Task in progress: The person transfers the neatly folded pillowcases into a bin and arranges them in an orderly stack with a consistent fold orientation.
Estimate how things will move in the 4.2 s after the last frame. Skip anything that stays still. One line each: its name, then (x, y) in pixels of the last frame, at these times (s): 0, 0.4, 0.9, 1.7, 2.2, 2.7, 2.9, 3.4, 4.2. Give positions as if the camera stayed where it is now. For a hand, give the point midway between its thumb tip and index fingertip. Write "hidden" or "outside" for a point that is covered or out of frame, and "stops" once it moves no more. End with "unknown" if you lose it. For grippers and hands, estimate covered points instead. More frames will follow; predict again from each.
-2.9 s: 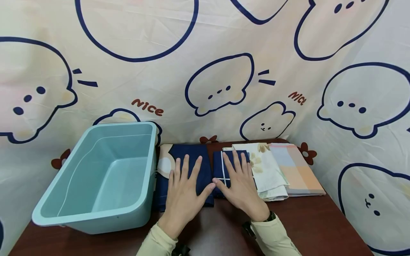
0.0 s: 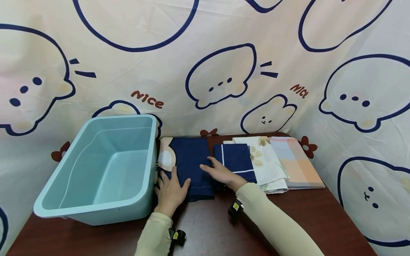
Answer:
navy pillowcase with beige cartoon patch: (186, 167) (186, 168) (193, 168) (201, 176) (202, 178) (203, 180) (205, 181) (208, 181) (216, 179)
left hand: (178, 172) (178, 172) (177, 171) (171, 168) (180, 172) (178, 167) (178, 167) (183, 165) (189, 158)
right hand: (201, 160) (199, 161) (206, 159) (211, 160) (214, 160) (216, 158) (216, 160) (222, 159) (232, 156)

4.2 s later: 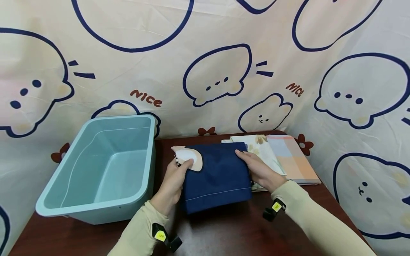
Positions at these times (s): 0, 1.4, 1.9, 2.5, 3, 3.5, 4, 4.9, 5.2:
navy pillowcase with beige cartoon patch: (213, 176) (211, 164) (204, 159) (194, 156) (186, 155) (182, 150) (179, 147) (157, 143) (146, 143)
left hand: (187, 157) (181, 142) (176, 140) (165, 138) (155, 138) (148, 133) (143, 125) (118, 116) (107, 115)
right hand: (229, 154) (231, 143) (225, 140) (216, 141) (209, 140) (206, 134) (207, 128) (187, 121) (178, 120)

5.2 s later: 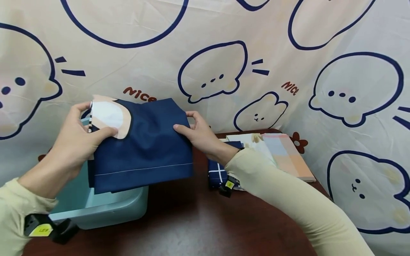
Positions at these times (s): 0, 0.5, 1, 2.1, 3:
navy pillowcase with beige cartoon patch: (141, 144) (127, 144) (115, 144) (88, 148) (87, 155)
left hand: (99, 115) (87, 113) (74, 110) (46, 113) (51, 128)
right hand: (174, 120) (163, 121) (153, 122) (127, 127) (121, 136)

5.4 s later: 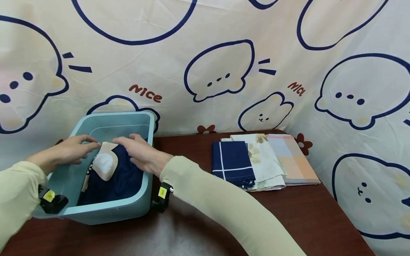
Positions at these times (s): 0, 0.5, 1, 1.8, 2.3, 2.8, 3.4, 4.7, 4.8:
right hand: (116, 138) (110, 144) (128, 140) (150, 150) (168, 157) (181, 162) (198, 163) (224, 164) (225, 164)

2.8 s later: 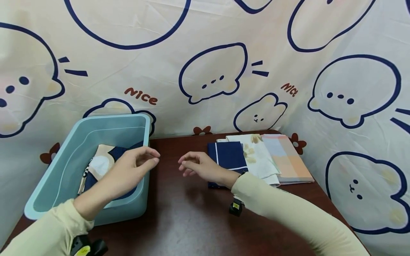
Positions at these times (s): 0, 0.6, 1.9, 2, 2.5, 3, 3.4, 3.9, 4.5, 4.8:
left hand: (156, 158) (175, 157) (193, 173) (194, 173) (195, 170) (199, 170) (200, 168) (203, 168) (205, 165) (205, 164)
right hand: (176, 162) (193, 163) (219, 164) (220, 164) (226, 161) (231, 158) (234, 156) (240, 154) stops

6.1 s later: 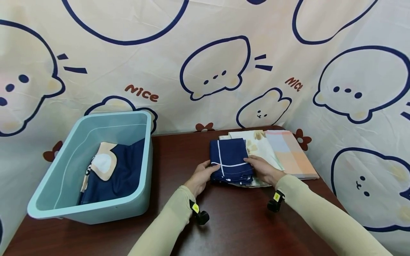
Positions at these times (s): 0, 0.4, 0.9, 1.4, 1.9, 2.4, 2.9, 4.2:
left hand: (212, 163) (213, 165) (212, 166) (211, 167) (209, 165) (207, 163) (205, 161) (198, 160)

